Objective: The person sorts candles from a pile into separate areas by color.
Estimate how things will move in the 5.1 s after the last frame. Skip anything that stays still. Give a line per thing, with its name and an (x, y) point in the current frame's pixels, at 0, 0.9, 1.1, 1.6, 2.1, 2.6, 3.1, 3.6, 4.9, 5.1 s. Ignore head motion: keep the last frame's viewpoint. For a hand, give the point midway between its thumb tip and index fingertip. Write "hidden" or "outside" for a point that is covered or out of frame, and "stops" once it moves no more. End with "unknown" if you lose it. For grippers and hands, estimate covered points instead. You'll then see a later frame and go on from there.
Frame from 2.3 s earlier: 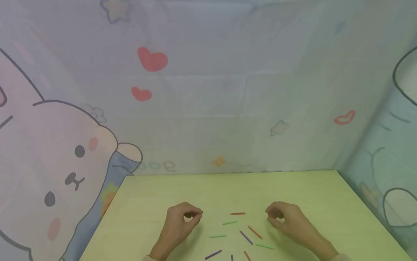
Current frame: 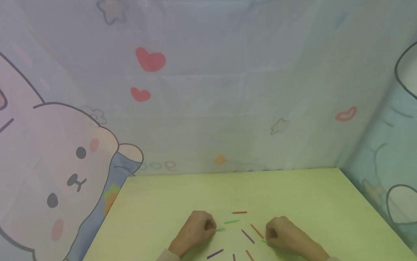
green candle: (220, 230) (158, 201) (156, 202) (156, 210) (156, 210) (156, 210) (156, 209) hidden (155, 212) (155, 212)
left hand: (213, 223) (157, 200) (155, 201) (154, 209) stops

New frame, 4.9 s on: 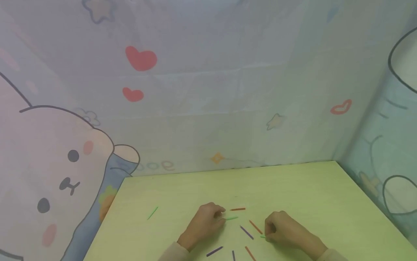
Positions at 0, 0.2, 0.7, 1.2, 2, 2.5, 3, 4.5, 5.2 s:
green candle: (263, 237) (263, 237) (263, 237) (263, 238) (263, 212) (251, 185) (226, 177) (170, 209) (168, 217)
green candle: (231, 218) (232, 219) (233, 221) (230, 223) (227, 227) (225, 230) (224, 233) stops
left hand: (221, 210) (224, 214) (225, 216) (217, 221) (210, 224) (209, 230) (207, 230) (213, 233) (213, 234)
right hand: (263, 231) (264, 231) (264, 231) (264, 231) (261, 206) (248, 184) (224, 177) (171, 200) (167, 207)

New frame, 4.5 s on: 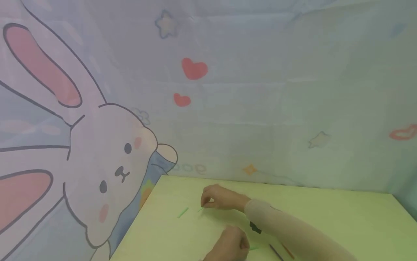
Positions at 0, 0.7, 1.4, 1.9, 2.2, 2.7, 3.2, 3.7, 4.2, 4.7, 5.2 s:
green candle: (201, 211) (198, 218) stops
right hand: (203, 202) (198, 208) (195, 210) (197, 210) (199, 205) (204, 197) (219, 184) (238, 179) (259, 190) (272, 204) (271, 233)

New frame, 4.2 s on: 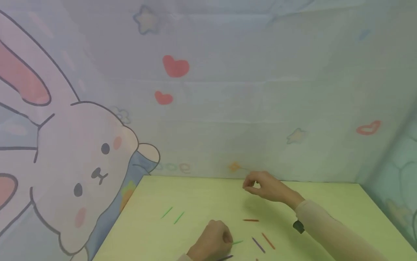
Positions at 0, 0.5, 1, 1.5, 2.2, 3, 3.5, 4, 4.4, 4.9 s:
green candle: (237, 242) (238, 242) (237, 242) (238, 241) (238, 241) (188, 197) (174, 201) (173, 207) (176, 211) (177, 210)
left hand: (217, 239) (219, 238) (222, 241) (219, 240) (222, 238) (186, 197) (173, 201) (171, 206) (173, 209) (173, 209)
right hand: (241, 186) (254, 199) (252, 226) (259, 236) (262, 236) (258, 235) stops

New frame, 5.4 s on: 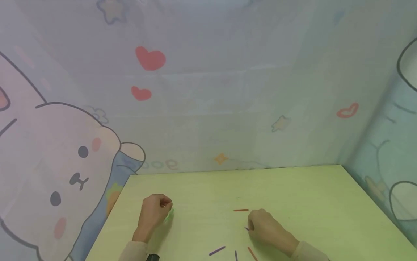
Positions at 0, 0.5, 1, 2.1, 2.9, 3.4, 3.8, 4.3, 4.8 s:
purple candle: (247, 228) (247, 229) (247, 229) (247, 231) (237, 184) (231, 186) (233, 187) (234, 192) (233, 193)
left hand: (173, 200) (206, 225) (216, 241) (216, 246) (212, 247) stops
right hand: (247, 225) (247, 226) (247, 226) (251, 227) (236, 183) (230, 183) (231, 185) (234, 189) (234, 190)

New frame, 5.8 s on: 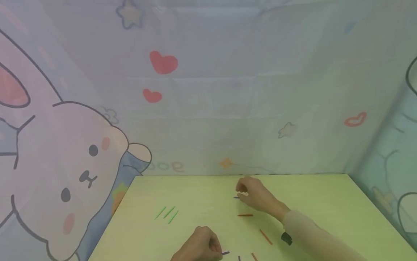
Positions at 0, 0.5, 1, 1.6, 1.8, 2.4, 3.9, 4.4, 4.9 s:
purple candle: (225, 253) (226, 253) (226, 253) (226, 253) (226, 254) (224, 222) (241, 199) stops
left hand: (217, 250) (217, 251) (217, 251) (218, 250) (218, 250) (220, 219) (236, 193) stops
right hand: (234, 191) (238, 235) unknown

